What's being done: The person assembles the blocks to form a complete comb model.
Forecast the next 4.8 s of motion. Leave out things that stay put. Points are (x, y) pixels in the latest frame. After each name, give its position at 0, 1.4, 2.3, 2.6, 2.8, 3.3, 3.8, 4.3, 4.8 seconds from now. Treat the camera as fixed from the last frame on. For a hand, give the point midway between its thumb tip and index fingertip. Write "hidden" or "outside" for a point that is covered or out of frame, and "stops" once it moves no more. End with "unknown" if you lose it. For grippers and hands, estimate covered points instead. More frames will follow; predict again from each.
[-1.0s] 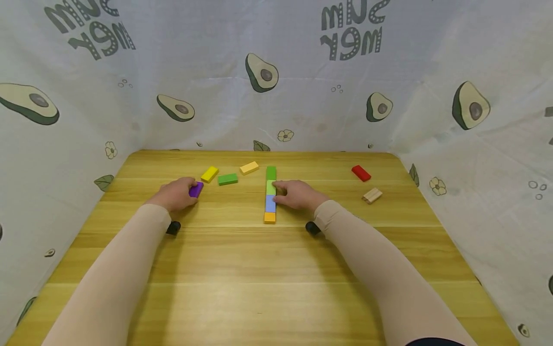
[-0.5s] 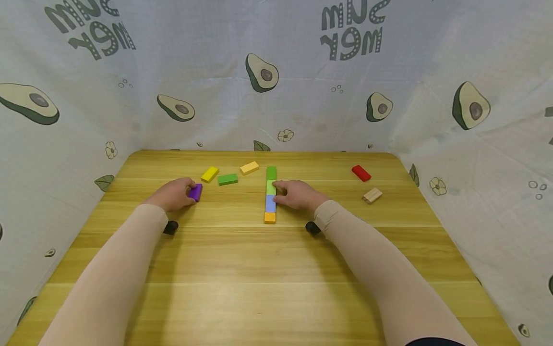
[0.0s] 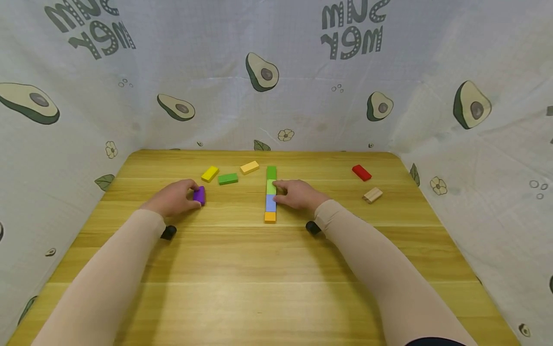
purple block: (199, 196) (259, 236) (266, 235) (267, 234) (268, 232) (269, 231) stops
left hand: (208, 199) (270, 239) (276, 237) (276, 236) (277, 236) (278, 234) (278, 232) stops

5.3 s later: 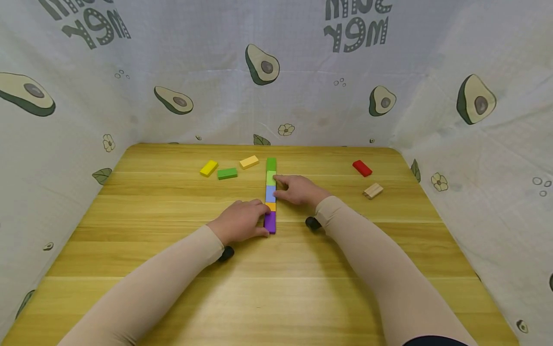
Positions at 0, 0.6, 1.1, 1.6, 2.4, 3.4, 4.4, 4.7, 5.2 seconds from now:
green block: (227, 173) (227, 173) (227, 173) (227, 174) (227, 176) (228, 177) (225, 177) (220, 182) (229, 212)
left hand: (280, 225) (271, 208) (239, 178) (233, 175) (232, 178) (233, 178) (230, 179) (225, 184) (235, 212)

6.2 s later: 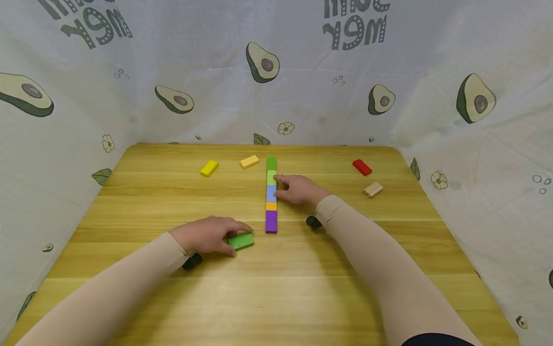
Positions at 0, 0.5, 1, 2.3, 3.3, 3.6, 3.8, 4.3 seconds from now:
green block: (241, 241) (246, 247) (255, 249) (266, 248) (265, 245) stops
left hand: (253, 245) (254, 247) (263, 252) (274, 253) stops

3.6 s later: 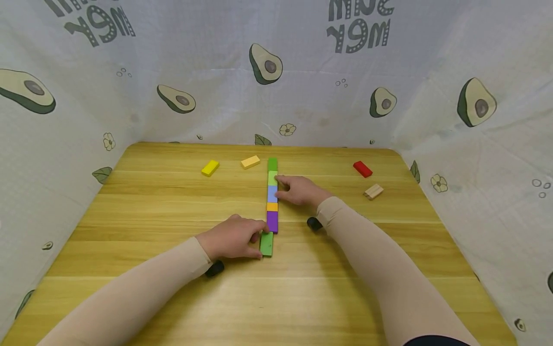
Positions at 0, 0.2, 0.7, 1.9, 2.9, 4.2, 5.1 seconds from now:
left hand: (275, 248) (275, 248) (277, 250) (281, 247) (281, 237) (283, 227) unknown

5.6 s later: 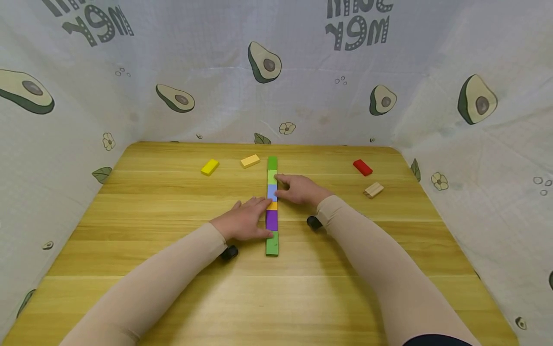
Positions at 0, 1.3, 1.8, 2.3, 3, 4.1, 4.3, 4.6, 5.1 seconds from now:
natural wood block: (374, 189) (374, 189) (374, 190) (374, 190) (371, 190) (372, 190) (371, 189) (354, 179) (317, 160)

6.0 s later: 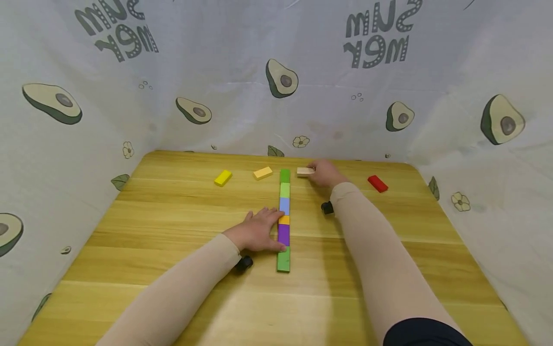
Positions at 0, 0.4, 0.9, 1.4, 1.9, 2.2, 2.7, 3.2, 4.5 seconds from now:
right hand: (319, 172) (314, 173) (311, 173) (311, 174) (311, 174) (312, 174) (336, 168) (380, 176) (393, 188)

